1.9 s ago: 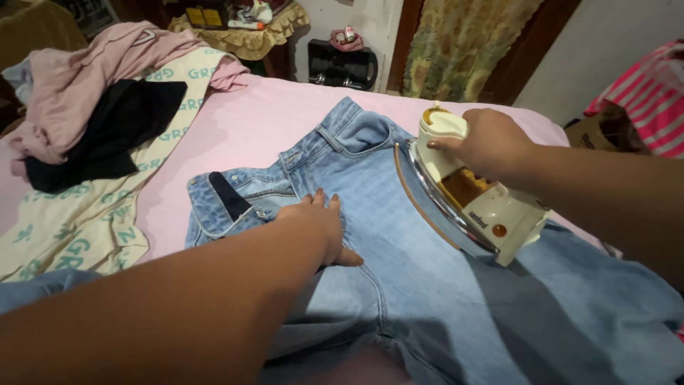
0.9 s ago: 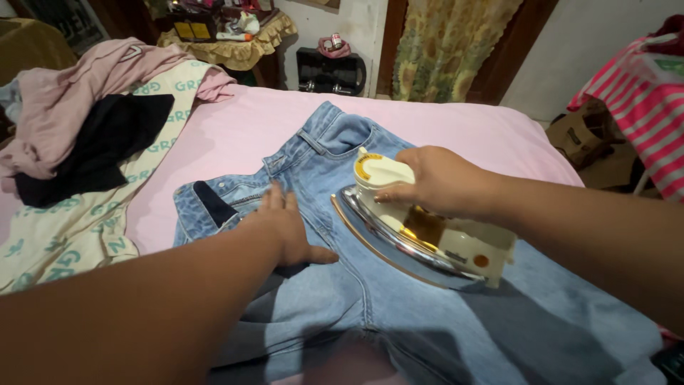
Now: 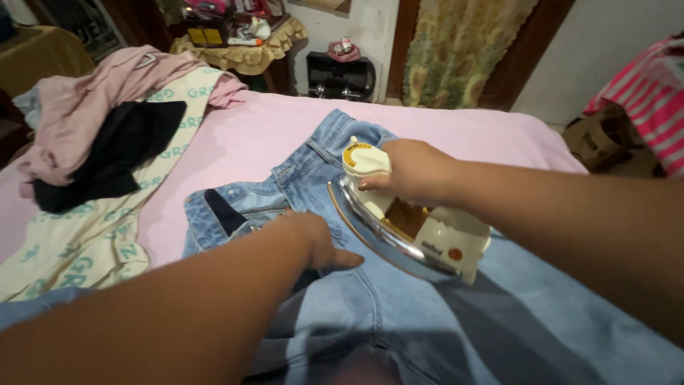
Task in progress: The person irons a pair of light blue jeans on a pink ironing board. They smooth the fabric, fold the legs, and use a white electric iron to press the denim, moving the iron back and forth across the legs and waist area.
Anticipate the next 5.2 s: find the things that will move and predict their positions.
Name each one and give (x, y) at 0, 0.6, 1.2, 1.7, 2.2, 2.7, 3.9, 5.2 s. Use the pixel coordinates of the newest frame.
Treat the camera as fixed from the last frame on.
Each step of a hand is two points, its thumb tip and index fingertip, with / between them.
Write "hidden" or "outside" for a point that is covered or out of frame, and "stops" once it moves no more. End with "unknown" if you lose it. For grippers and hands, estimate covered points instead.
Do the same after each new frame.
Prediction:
white electric iron: (407, 218) (460, 266) (480, 232) (469, 280) (484, 223) (481, 251) (452, 201) (440, 220)
left hand: (362, 267)/(312, 233) (358, 266)/(316, 244) (350, 260)/(320, 258) (345, 263)/(311, 242) (344, 263)/(313, 242) (343, 264)/(311, 243) (347, 267)/(314, 248) (344, 267)/(312, 269)
right hand: (362, 188)/(384, 176) (423, 218)/(462, 209) (438, 183)/(466, 178) (428, 247)/(463, 229) (445, 177)/(478, 170) (436, 223)/(446, 207) (416, 157)/(448, 151) (398, 189)/(420, 173)

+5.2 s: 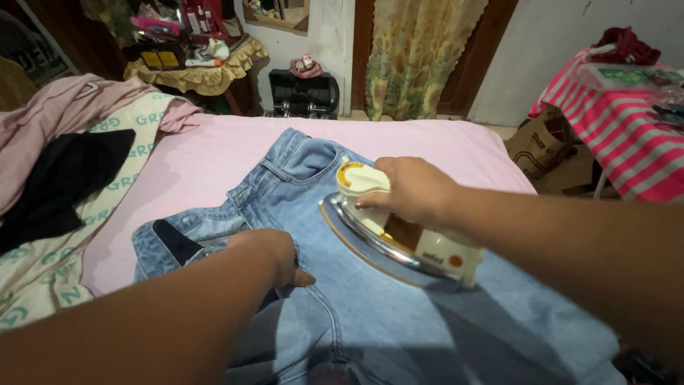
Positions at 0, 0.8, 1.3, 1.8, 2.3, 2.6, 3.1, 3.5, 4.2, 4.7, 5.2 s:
white electric iron: (401, 231) (395, 232) (401, 232) (433, 256) (425, 225) (419, 213) (416, 233) (409, 252) (400, 235) (405, 269) (432, 224)
left hand: (312, 287)/(280, 293) (316, 289)/(282, 269) (317, 286)/(284, 268) (318, 280)/(283, 266) (315, 282)/(284, 268) (317, 284)/(282, 267) (317, 283)/(284, 268) (318, 283)/(285, 267) (319, 282)/(285, 270) (318, 281)/(285, 282) (318, 282)/(284, 268)
right hand: (357, 205)/(378, 187) (351, 184)/(387, 181) (356, 183)/(396, 182) (392, 199)/(435, 202) (385, 178)/(422, 175) (379, 170)/(413, 165) (372, 201)/(392, 193) (362, 236)/(384, 218) (349, 201)/(385, 190) (355, 238)/(395, 222) (389, 175)/(426, 178)

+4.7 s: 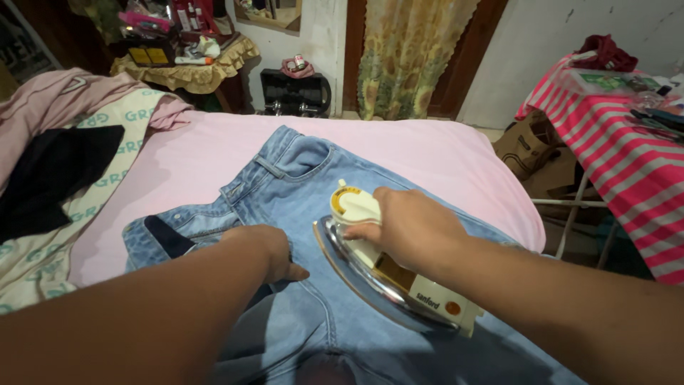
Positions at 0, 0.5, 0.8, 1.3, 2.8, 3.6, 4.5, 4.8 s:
white electric iron: (392, 266) (419, 221) (410, 211) (388, 222) (424, 233) (403, 225) (388, 232) (395, 232)
left hand: (307, 280)/(274, 282) (307, 281)/(272, 267) (307, 284)/(271, 266) (306, 286)/(269, 270) (303, 282)/(271, 268) (304, 283)/(269, 271) (303, 283)/(270, 281) (304, 283)/(271, 274)
right hand: (343, 236)/(383, 219) (377, 174)/(413, 176) (363, 169)/(396, 175) (338, 193)/(358, 188) (377, 206)/(394, 197) (359, 187)/(389, 181) (343, 190)/(377, 180) (346, 209)/(362, 196)

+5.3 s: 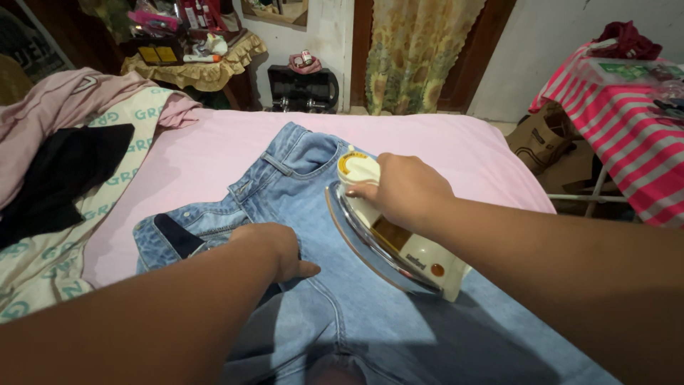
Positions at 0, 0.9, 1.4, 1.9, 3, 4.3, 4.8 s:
white electric iron: (394, 231) (399, 251) (435, 226) (446, 226) (391, 224) (423, 238) (412, 218)
right hand: (347, 194)/(383, 181) (351, 207)/(392, 198) (393, 182)/(427, 178) (402, 184)/(428, 184) (342, 191)/(379, 175) (381, 214)/(405, 191) (370, 181)/(403, 170)

